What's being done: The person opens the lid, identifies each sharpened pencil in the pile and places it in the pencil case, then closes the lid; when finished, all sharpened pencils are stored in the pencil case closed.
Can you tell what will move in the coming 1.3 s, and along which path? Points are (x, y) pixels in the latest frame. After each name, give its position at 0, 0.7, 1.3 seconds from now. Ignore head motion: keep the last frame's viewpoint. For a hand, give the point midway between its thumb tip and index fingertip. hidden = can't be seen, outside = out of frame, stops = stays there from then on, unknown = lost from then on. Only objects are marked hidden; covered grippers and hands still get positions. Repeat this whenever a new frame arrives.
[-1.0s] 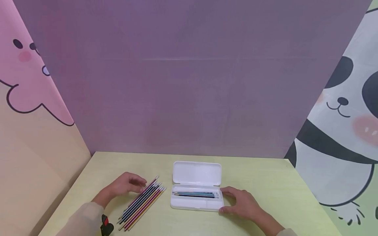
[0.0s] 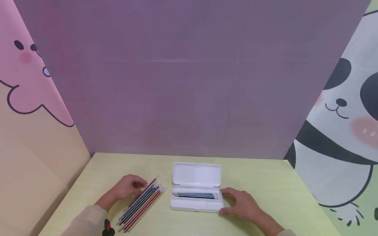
red pencil: (142, 193) (143, 188) (144, 184)

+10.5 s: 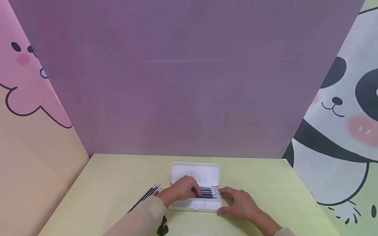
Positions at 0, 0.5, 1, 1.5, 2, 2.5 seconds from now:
left hand: (204, 193) (202, 193) (194, 189) (176, 180) (158, 185) (155, 190)

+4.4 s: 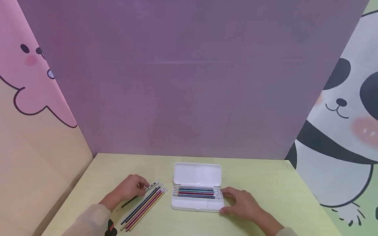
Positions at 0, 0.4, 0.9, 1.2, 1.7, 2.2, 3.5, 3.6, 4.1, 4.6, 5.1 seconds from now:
black pencil: (141, 194) (151, 185) (180, 181) (191, 181) (200, 188) (198, 193) stops
left hand: (156, 187) (168, 180) (192, 179) (204, 180) (212, 185) (208, 191) (188, 177) (184, 176) (180, 184) (181, 185) (181, 188)
right hand: (226, 198) (226, 198) (226, 198) (226, 198) (226, 198) (226, 198) (228, 192) stops

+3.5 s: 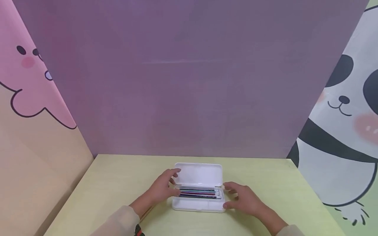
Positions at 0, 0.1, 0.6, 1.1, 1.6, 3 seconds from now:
white pencil case: (198, 187) (198, 187) (198, 187) (198, 188) (199, 194) (199, 198)
left hand: (188, 178) (185, 177) (181, 185) (181, 185) (182, 189) (184, 194)

